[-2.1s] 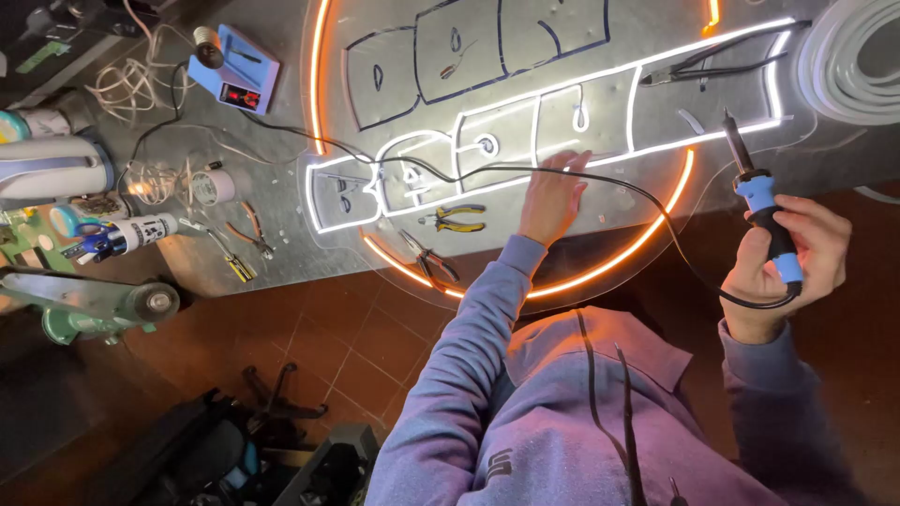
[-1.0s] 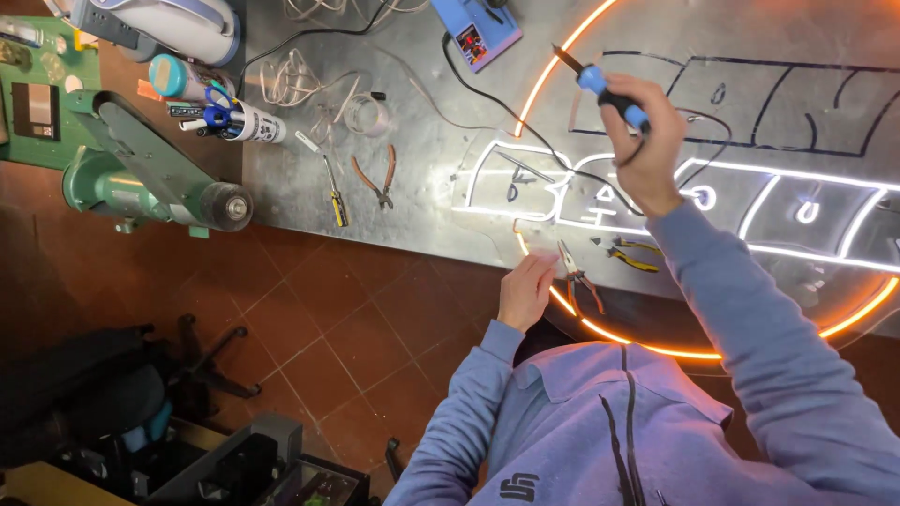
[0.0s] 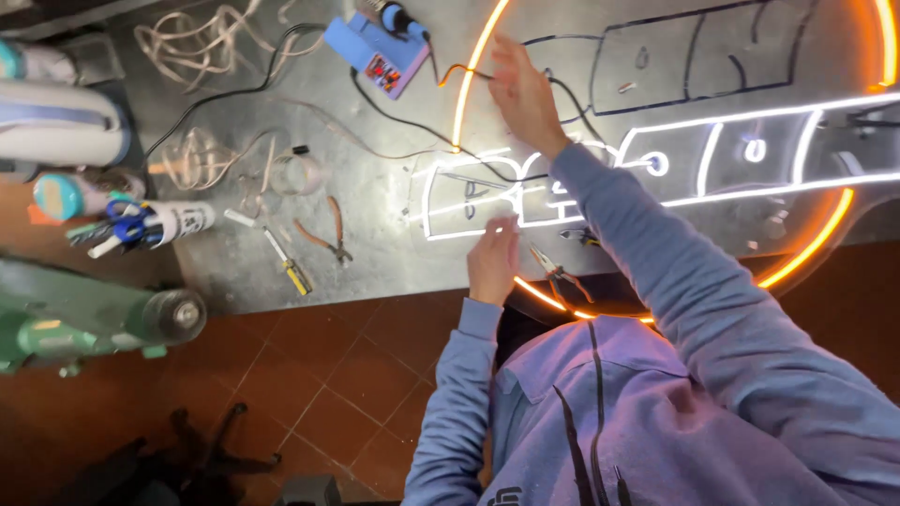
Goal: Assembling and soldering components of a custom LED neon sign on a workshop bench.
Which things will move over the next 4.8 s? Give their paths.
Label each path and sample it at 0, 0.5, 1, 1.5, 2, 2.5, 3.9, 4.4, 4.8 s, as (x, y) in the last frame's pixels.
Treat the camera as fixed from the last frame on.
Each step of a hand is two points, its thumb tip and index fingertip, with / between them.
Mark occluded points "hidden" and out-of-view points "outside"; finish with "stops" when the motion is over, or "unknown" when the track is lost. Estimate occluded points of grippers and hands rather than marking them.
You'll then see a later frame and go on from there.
long white LED neon strip: (703, 200) (696, 213) (764, 206) (812, 197) (806, 191) (806, 191) (796, 197) (804, 193) (794, 196)
left hand: (514, 238)/(515, 218) (540, 201)/(535, 197) (620, 221)/(616, 209) (834, 197)/(846, 178) (877, 216)/(890, 194) (871, 231)/(881, 227) (819, 195)/(839, 181) (795, 205)/(814, 183) (783, 206)/(800, 189)
right hand: (495, 88)/(497, 40) (814, 282)/(815, 267) outside outside outside (893, 210)/(881, 205) (853, 198)/(852, 183) (854, 201)/(834, 181) (842, 202)/(818, 189)

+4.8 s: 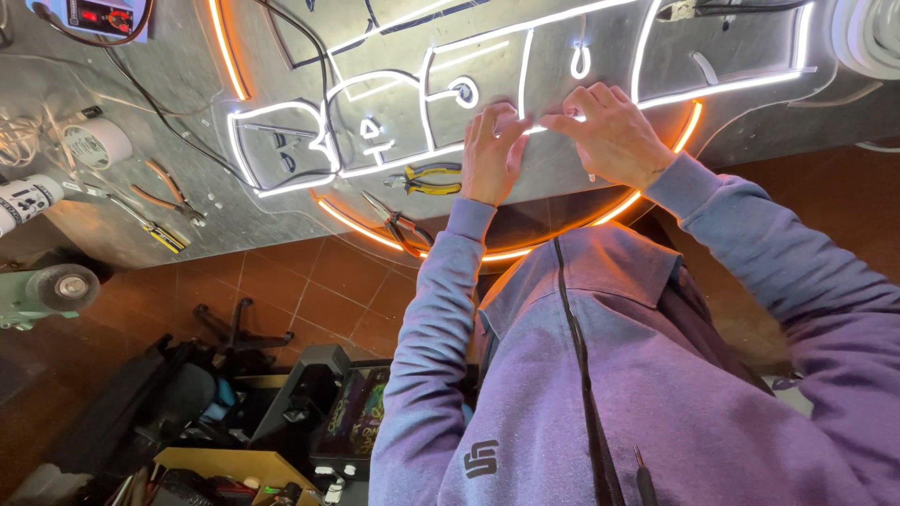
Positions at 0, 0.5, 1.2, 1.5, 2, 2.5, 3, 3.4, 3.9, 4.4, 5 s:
long white LED neon strip: (526, 131) (528, 132) (529, 128) (528, 129) (544, 128) (538, 130) (534, 129) (530, 129) (527, 130) stops
left hand: (521, 141)/(531, 122) (520, 138)/(534, 119) (532, 138)/(536, 116) (546, 138)/(553, 114) (572, 142)/(588, 111) (566, 144)/(589, 112) (579, 141)/(603, 110) (579, 141)/(609, 106) (584, 137)/(611, 109) (584, 139)/(613, 109) (583, 137)/(605, 106)
right hand: (583, 130)/(547, 121) (577, 134)/(544, 120) (570, 134)/(548, 115) (583, 128)/(573, 102) (624, 122)/(608, 89) (629, 119)/(612, 86) (632, 115)/(623, 91) (624, 113)/(621, 96) (642, 114)/(640, 103) (637, 115)/(632, 100) (629, 117)/(625, 109)

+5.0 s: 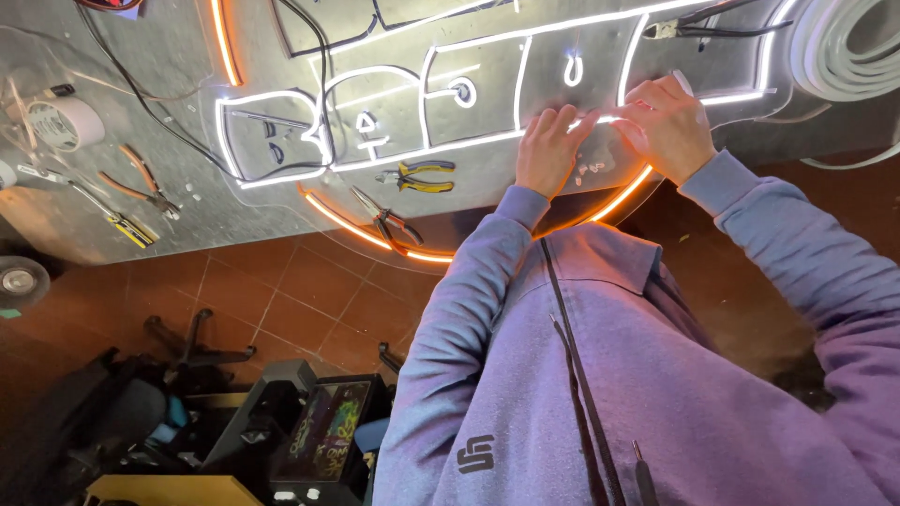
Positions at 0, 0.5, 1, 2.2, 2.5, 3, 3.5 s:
left hand: (573, 139)/(595, 109) (579, 140)/(608, 107) (579, 147)/(612, 107) (585, 139)/(613, 113) (586, 138)/(614, 112) (584, 133)/(615, 113) (574, 156)/(582, 135)
right hand: (618, 119)/(614, 111) (634, 121)/(641, 99) (632, 123)/(639, 100) (638, 122)/(645, 97) (637, 124)/(647, 97) (640, 123)/(647, 91) (548, 128)/(547, 105)

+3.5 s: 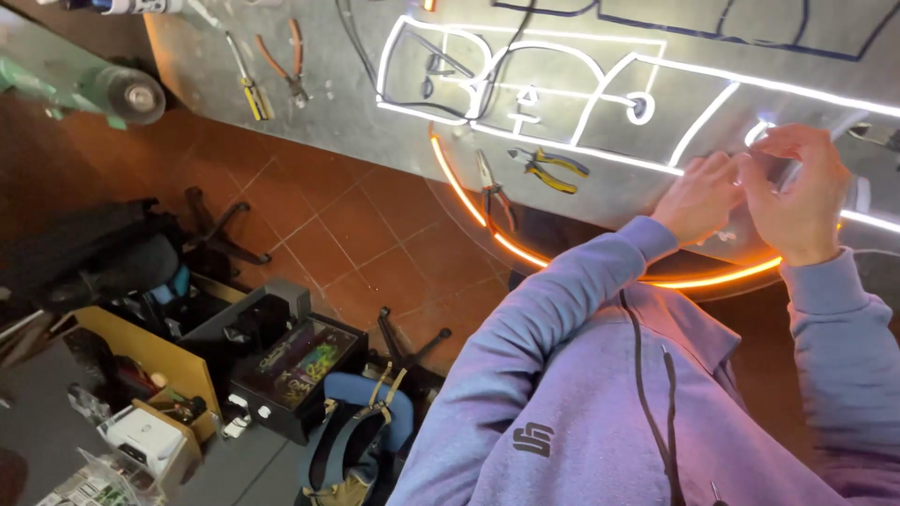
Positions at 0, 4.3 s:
long white LED neon strip: (675, 171) (793, 167)
left hand: (727, 204)/(749, 188) (749, 2)/outside
right hand: (750, 160)/(769, 135) outside

